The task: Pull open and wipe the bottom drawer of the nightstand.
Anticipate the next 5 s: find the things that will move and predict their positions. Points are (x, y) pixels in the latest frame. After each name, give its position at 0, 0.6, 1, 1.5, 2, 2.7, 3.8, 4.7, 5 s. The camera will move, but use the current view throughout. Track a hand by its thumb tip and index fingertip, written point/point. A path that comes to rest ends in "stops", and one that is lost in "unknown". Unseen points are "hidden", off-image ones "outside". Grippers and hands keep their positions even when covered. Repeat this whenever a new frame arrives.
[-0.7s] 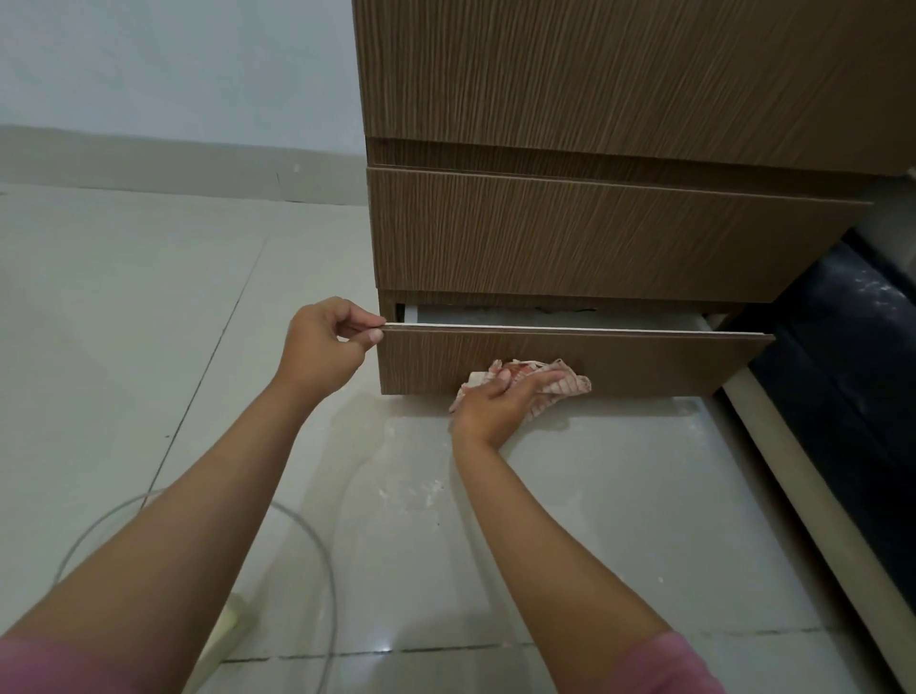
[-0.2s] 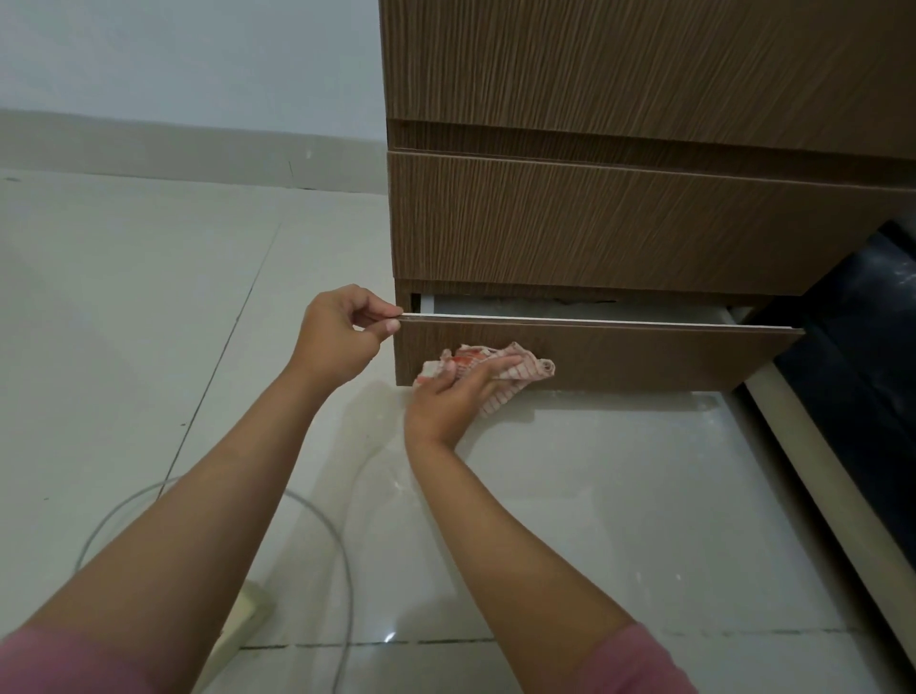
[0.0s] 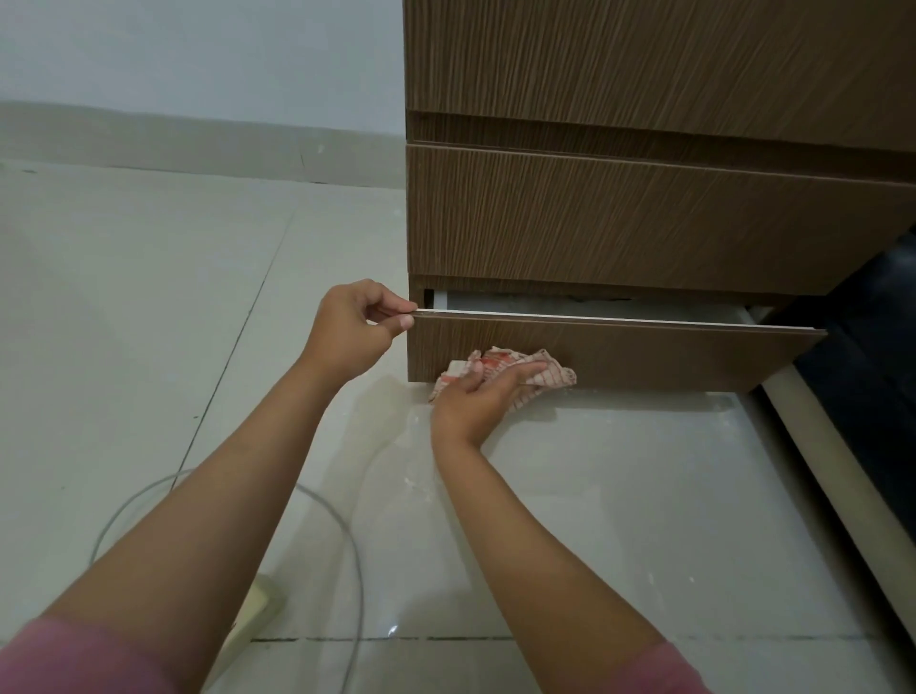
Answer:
red and white checkered cloth: (508, 372) (478, 378) (555, 353) (583, 330) (586, 322) (501, 342) (459, 332) (461, 344) (506, 289)
brown wooden drawer: (605, 352) (598, 353) (605, 356) (611, 347) (608, 340) (626, 338) stops
left hand: (406, 319)/(409, 309) (405, 319)/(410, 305) (401, 316)/(406, 308) (411, 296)/(410, 297) (412, 288)/(411, 290) (483, 275)/(498, 313) (453, 301)/(470, 274) (473, 289)/(485, 250) (520, 217)/(536, 187)
right hand: (481, 359)/(548, 356) (440, 363)/(512, 360) (516, 343)/(587, 333) (543, 321)/(619, 310) (547, 316)/(623, 302) (480, 361)/(537, 307) (443, 343)/(485, 298) (507, 305)/(503, 273) (558, 236)/(563, 208)

